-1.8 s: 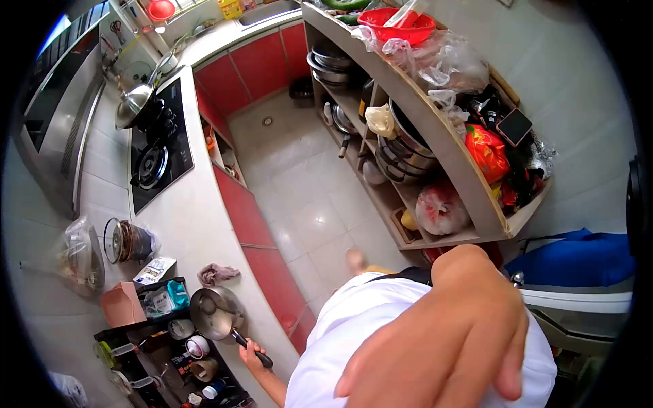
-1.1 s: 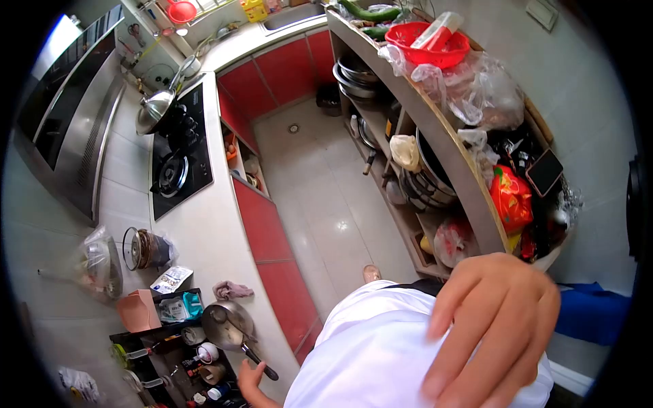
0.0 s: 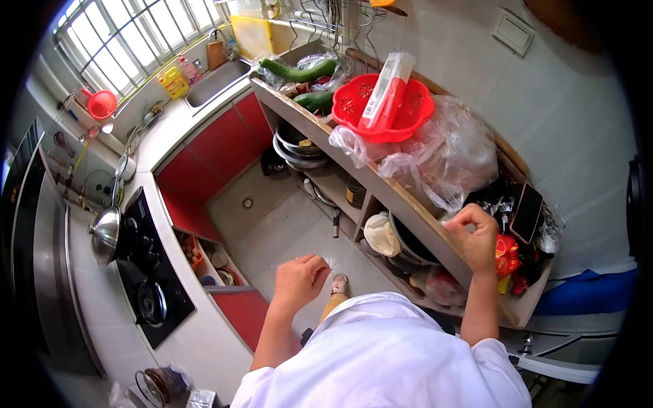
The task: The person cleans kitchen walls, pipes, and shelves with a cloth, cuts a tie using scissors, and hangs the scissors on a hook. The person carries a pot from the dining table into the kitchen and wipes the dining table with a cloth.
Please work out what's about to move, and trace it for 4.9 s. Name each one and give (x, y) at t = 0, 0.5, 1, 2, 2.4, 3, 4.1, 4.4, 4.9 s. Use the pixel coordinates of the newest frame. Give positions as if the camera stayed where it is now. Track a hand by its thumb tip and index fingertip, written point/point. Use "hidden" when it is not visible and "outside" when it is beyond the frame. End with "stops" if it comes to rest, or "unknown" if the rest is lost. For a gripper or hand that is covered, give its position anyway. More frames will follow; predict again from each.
left hand: (327, 270)/(324, 270) (350, 271)/(344, 265) (472, 379)/(488, 382) (551, 356)/(540, 391) outside (563, 389)/(566, 386) unknown
right hand: (444, 223)/(452, 227) (361, 258)/(376, 257) (402, 289)/(415, 288) (475, 355)/(478, 351) outside/(482, 407) outside unknown

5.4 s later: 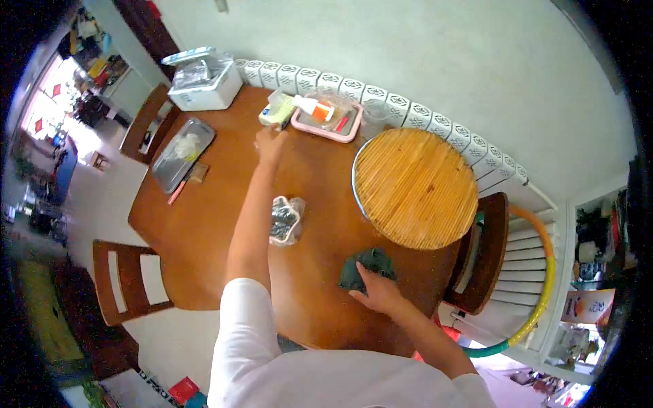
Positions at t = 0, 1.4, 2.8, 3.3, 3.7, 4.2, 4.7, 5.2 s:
white paper tissue: hidden (256, 108) outside hidden hidden hidden hidden hidden
left hand: (285, 131)/(278, 122) (255, 92)/(248, 87) outside unknown
right hand: (351, 293)/(361, 262) (347, 301)/(359, 268) outside unknown

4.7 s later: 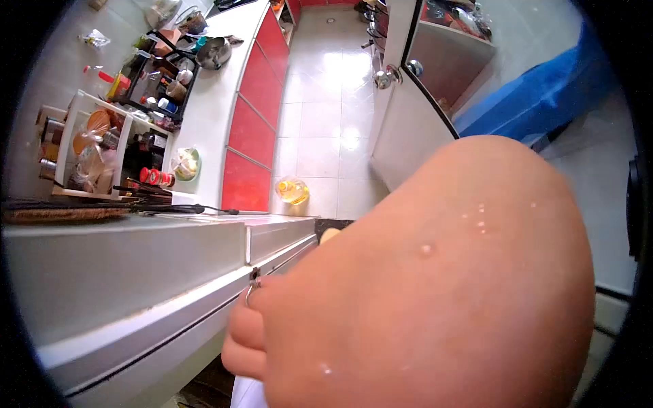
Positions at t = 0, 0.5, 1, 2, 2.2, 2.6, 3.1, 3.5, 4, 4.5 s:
left hand: (296, 383)/(290, 374) (260, 135)/(253, 122) (217, 134)/(214, 129) outside outside outside outside outside outside outside
right hand: outside (300, 152)/(295, 190) (195, 13)/(203, 30) outside outside outside outside outside outside outside

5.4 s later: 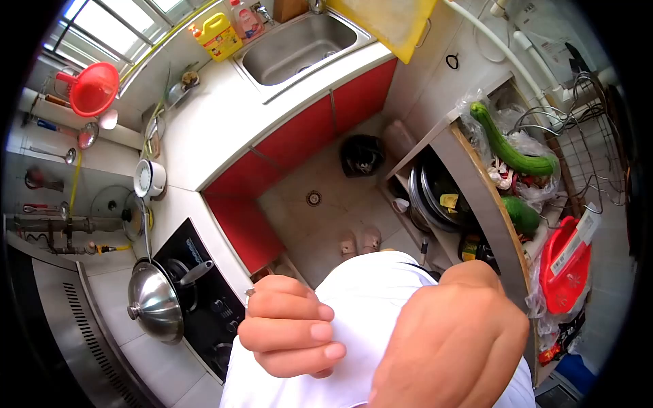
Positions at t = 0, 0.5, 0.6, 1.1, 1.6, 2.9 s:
white paper tissue: (471, 403) (497, 363) (499, 362) (400, 226) (257, 97) (368, 120)
left hand: (339, 359)/(338, 347) (464, 310)/(478, 323) (473, 329)/(487, 341) (393, 234)/(356, 217) (257, 96)/(255, 94) (363, 120)/(372, 113)
right hand: (442, 404)/(434, 394) (517, 390)/(519, 372) (525, 385)/(540, 370) (423, 194)/(423, 206) (296, 105)/(294, 97) (377, 177)/(377, 171)

